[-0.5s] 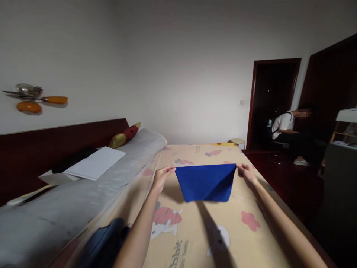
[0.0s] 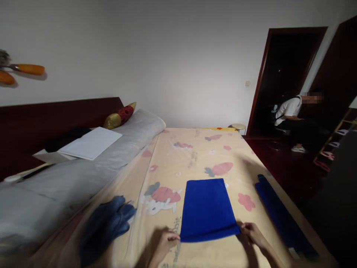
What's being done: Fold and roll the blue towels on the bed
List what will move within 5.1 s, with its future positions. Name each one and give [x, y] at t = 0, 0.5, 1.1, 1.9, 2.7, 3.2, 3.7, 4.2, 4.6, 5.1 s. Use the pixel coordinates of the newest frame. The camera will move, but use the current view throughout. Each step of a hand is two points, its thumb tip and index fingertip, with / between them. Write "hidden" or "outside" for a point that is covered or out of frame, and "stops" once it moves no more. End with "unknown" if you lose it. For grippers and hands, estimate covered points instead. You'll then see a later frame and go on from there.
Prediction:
blue towel: [208, 209] [208, 218] [208, 217] [208, 218] [207, 207] [205, 205] [207, 212] [208, 218] stops
left hand: [181, 240]/[181, 242] [178, 248]/[175, 256] [200, 234]/[196, 220] [199, 230]/[199, 217] [206, 206]/[208, 196] [193, 190]/[191, 182] [196, 223]/[197, 211] [207, 232]/[210, 218] [181, 242]/[183, 229] [200, 264]/[206, 253]
right hand: [240, 224]/[243, 232] [244, 239]/[245, 245] [217, 234]/[221, 219] [217, 232]/[219, 217] [208, 207]/[206, 197] [213, 190]/[218, 184] [218, 225]/[220, 211] [208, 234]/[206, 220] [231, 242]/[230, 230] [223, 258]/[219, 251]

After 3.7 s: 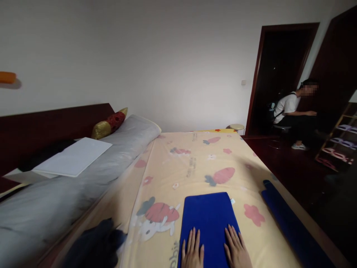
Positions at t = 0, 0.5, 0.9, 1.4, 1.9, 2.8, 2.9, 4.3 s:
blue towel: [211, 231] [213, 240] [213, 241] [212, 239] [213, 239] [212, 236] stops
left hand: [199, 246]/[199, 231] [213, 258]/[215, 240] outside/[183, 257] outside outside outside outside outside
right hand: [225, 246]/[225, 229] [215, 261]/[210, 243] outside/[240, 253] outside outside [251, 264]/[249, 264] [251, 265]/[249, 260] [251, 267]/[244, 250]

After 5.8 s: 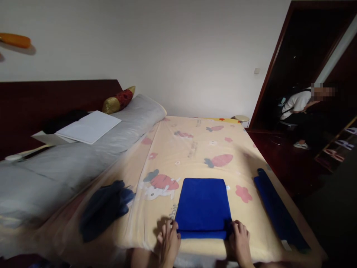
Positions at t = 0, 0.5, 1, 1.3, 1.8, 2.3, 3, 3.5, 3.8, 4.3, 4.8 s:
left hand: [174, 234]/[178, 224] [186, 241]/[191, 236] [199, 231]/[205, 219] [182, 227]/[182, 214] [196, 239]/[200, 224] [182, 237]/[189, 233] [184, 224]/[189, 215] [180, 225]/[183, 215] [200, 226]/[205, 214] [179, 222]/[180, 214] [175, 224]/[180, 216]
right hand: [235, 234]/[230, 223] [221, 240]/[220, 237] [209, 234]/[202, 224] [229, 233]/[225, 219] [217, 240]/[215, 224] [233, 245]/[225, 231] [220, 224]/[217, 215] [224, 225]/[223, 214] [206, 228]/[203, 216] [227, 227]/[226, 217] [230, 225]/[227, 219]

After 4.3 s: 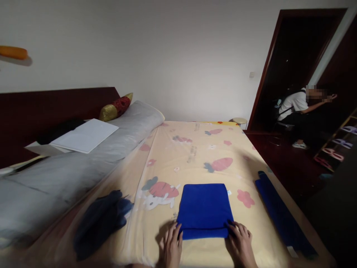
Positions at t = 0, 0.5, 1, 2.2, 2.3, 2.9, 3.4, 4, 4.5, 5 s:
left hand: [180, 233]/[180, 224] [176, 235]/[181, 226] [189, 230]/[189, 216] [187, 231]/[192, 218] [199, 232]/[205, 219] [191, 234]/[195, 224] [187, 235]/[194, 220] [190, 235]/[195, 223] [183, 232]/[185, 222] [187, 231]/[186, 218]
right hand: [230, 235]/[228, 224] [233, 233]/[230, 226] [221, 226]/[221, 215] [226, 229]/[222, 219] [214, 233]/[209, 221] [226, 232]/[220, 222] [225, 233]/[218, 225] [219, 234]/[212, 223] [227, 231]/[227, 219] [223, 227]/[225, 216]

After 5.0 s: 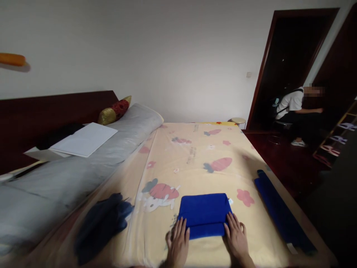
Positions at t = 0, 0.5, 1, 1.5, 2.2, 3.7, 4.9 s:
left hand: [188, 231]/[187, 219] [180, 243]/[186, 228] [187, 233]/[191, 221] [178, 230]/[180, 218] [181, 210]/[184, 203] [180, 234]/[188, 222] [184, 232]/[188, 215]
right hand: [224, 227]/[225, 215] [232, 239]/[227, 226] [230, 232]/[222, 220] [228, 229]/[227, 217] [232, 210]/[230, 205] [231, 230]/[225, 220] [230, 225]/[224, 210]

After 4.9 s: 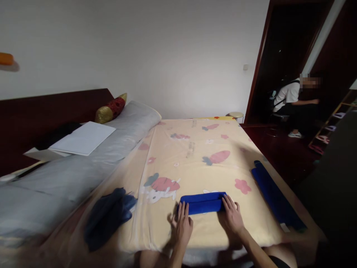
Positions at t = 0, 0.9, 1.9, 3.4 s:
blue towel: [203, 203] [204, 201] [203, 200] [272, 198]
left hand: [186, 219]/[189, 204] [202, 213]/[203, 197] [187, 206]/[188, 195] [218, 240]/[216, 218]
right hand: [228, 211]/[222, 198] [209, 211]/[205, 196] [222, 204]/[219, 193] [284, 194]/[290, 179]

